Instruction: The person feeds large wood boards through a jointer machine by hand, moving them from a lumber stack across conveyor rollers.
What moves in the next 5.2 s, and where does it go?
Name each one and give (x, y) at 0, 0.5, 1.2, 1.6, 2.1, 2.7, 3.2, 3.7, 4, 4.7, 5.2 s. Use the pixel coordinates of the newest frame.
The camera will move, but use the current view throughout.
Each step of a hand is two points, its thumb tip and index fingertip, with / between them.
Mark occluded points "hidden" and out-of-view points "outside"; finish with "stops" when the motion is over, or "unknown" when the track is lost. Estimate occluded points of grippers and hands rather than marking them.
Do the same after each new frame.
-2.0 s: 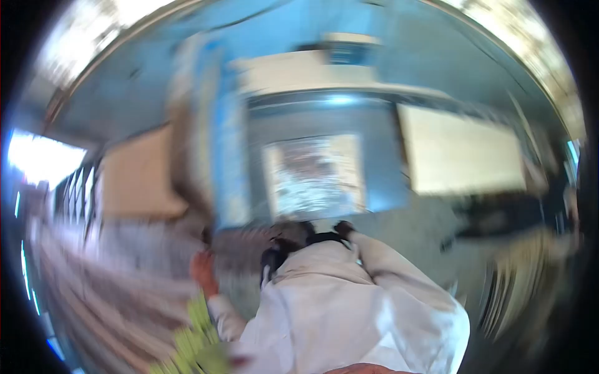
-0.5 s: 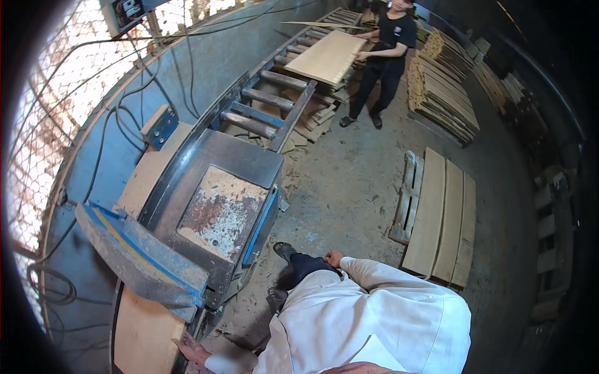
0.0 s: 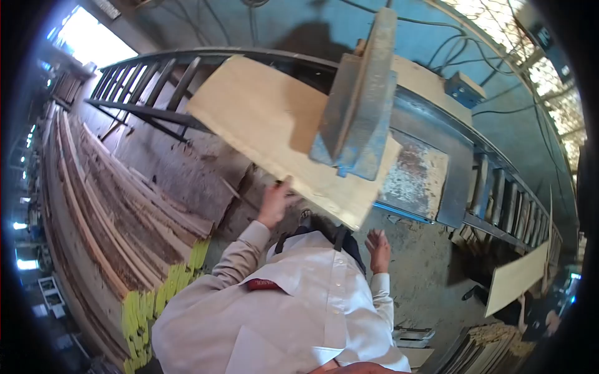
short pale cut wood board: (285, 134) (303, 156) (369, 188) (427, 208) (442, 183) (455, 171) (452, 172) (455, 168) (457, 170) (457, 170) (452, 172)
left hand: (290, 178)/(294, 177) (300, 197)/(305, 197) (294, 191)/(292, 180) (366, 210)/(360, 197) (405, 191)/(400, 184) (415, 181)/(413, 176) (418, 177)/(413, 173) (410, 173)/(402, 171) (415, 175)/(406, 173) (420, 178)/(412, 177) (427, 181)/(419, 185)
right hand: (384, 233)/(373, 230) (389, 229)/(382, 222) (429, 251)/(420, 249) (468, 254)/(460, 253) (489, 222)/(482, 218) (493, 207)/(486, 207) (491, 206)/(486, 208) stops

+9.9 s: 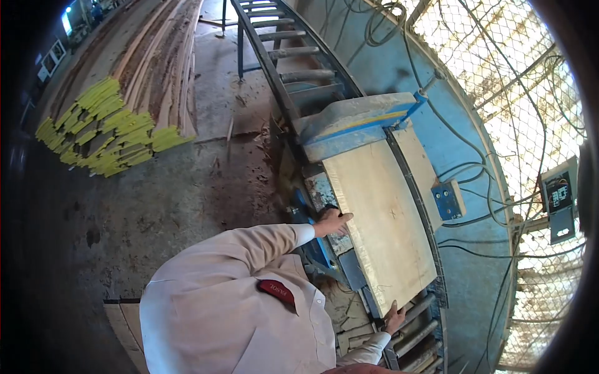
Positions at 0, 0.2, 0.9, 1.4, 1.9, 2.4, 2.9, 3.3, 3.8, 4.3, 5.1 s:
short pale cut wood board: (384, 224) (382, 222) (378, 220) (377, 233) (403, 295) (413, 319) (409, 309) (409, 309) hidden hidden hidden
left hand: (352, 215)/(347, 218) (352, 214)/(346, 219) (334, 198)/(339, 199) (343, 208)/(344, 212) (380, 313)/(379, 311) (392, 346)/(386, 349) (299, 303)/(299, 299) (207, 261)/(202, 261) (201, 291)/(199, 294) (171, 267)/(173, 275) (130, 223)/(133, 229)
right hand: (395, 302)/(396, 302) (402, 296)/(398, 304) (394, 287)/(390, 292) (394, 298)/(392, 306) (406, 357)/(403, 357) (419, 364)/(421, 365) (380, 344)/(389, 345) (341, 305)/(349, 300) (265, 259)/(271, 260) (224, 212)/(230, 214) (121, 114)/(127, 106)

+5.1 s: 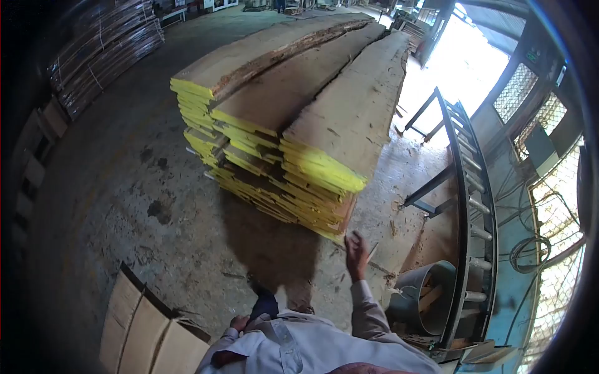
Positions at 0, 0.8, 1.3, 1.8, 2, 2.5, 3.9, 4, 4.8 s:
left hand: (250, 315)/(247, 319) (223, 251)/(221, 251) (289, 119)/(287, 109) (295, 137)/(309, 118) (293, 135)/(307, 117) (293, 131)/(305, 117) (295, 136)/(304, 121) stops
right hand: (345, 241)/(355, 233) (314, 152)/(323, 128) (317, 147)/(323, 137) (321, 135)/(327, 132) (323, 127)/(331, 129) (330, 128)/(333, 130) stops

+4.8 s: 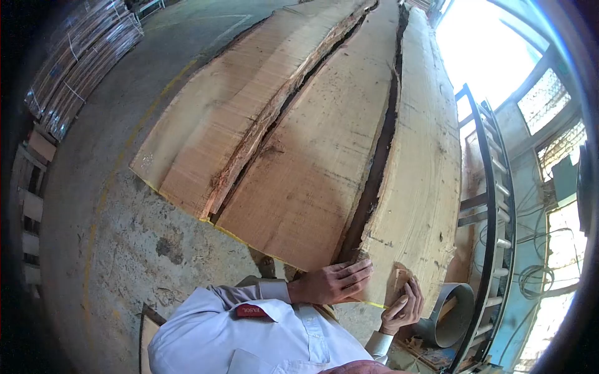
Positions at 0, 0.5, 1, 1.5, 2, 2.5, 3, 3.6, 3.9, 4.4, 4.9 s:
long live-edge plank with yellow end: (426, 140) (426, 140) (426, 140) (426, 140) (426, 140) (426, 140) (424, 128) (431, 149) (429, 152) (429, 153) (431, 147)
left hand: (355, 299)/(368, 279) (356, 298)/(370, 277) (355, 302)/(369, 278) (355, 304)/(368, 279) (348, 294)/(367, 278) (346, 294)/(365, 277) (354, 302)/(368, 277) (367, 283)/(360, 261) (377, 281)/(359, 268) (380, 284)/(351, 274) (375, 275)/(359, 279)
right hand: (407, 294)/(408, 285) (406, 295)/(407, 286) (407, 295)/(407, 286) (405, 296)/(405, 286) (405, 294)/(404, 285) (432, 288)/(446, 289) (434, 284)/(441, 293) (435, 291)/(442, 295) (433, 297)/(441, 300) (433, 295)/(439, 301) (443, 289)/(434, 289)

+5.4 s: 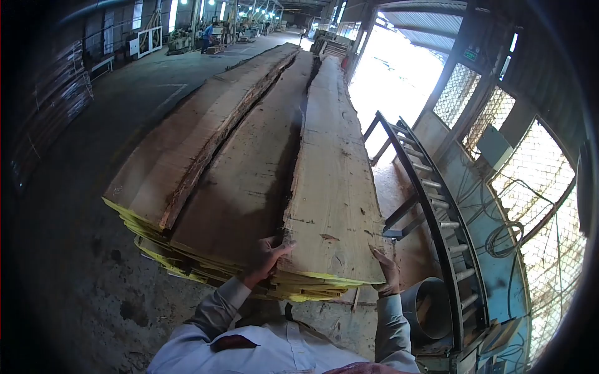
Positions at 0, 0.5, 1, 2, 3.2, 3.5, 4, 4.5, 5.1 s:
long live-edge plank with yellow end: (334, 154) (328, 172) (324, 228) (330, 225) (329, 210) (331, 219) (334, 223) (314, 210) (267, 197)
left hand: (292, 242)/(292, 248) (276, 291)/(278, 287) (282, 351)/(280, 341) (272, 347)/(282, 342) (237, 338)/(259, 324) (237, 361)/(267, 342) outside/(271, 365) outside outside/(139, 357)
right hand: (378, 252)/(371, 246) (363, 297)/(354, 294) (368, 349)/(363, 339) (366, 337)/(360, 338) (362, 343)/(358, 335) (367, 344)/(362, 334) (372, 341)/(368, 332) (343, 346)/(330, 333) (240, 323)/(218, 306)

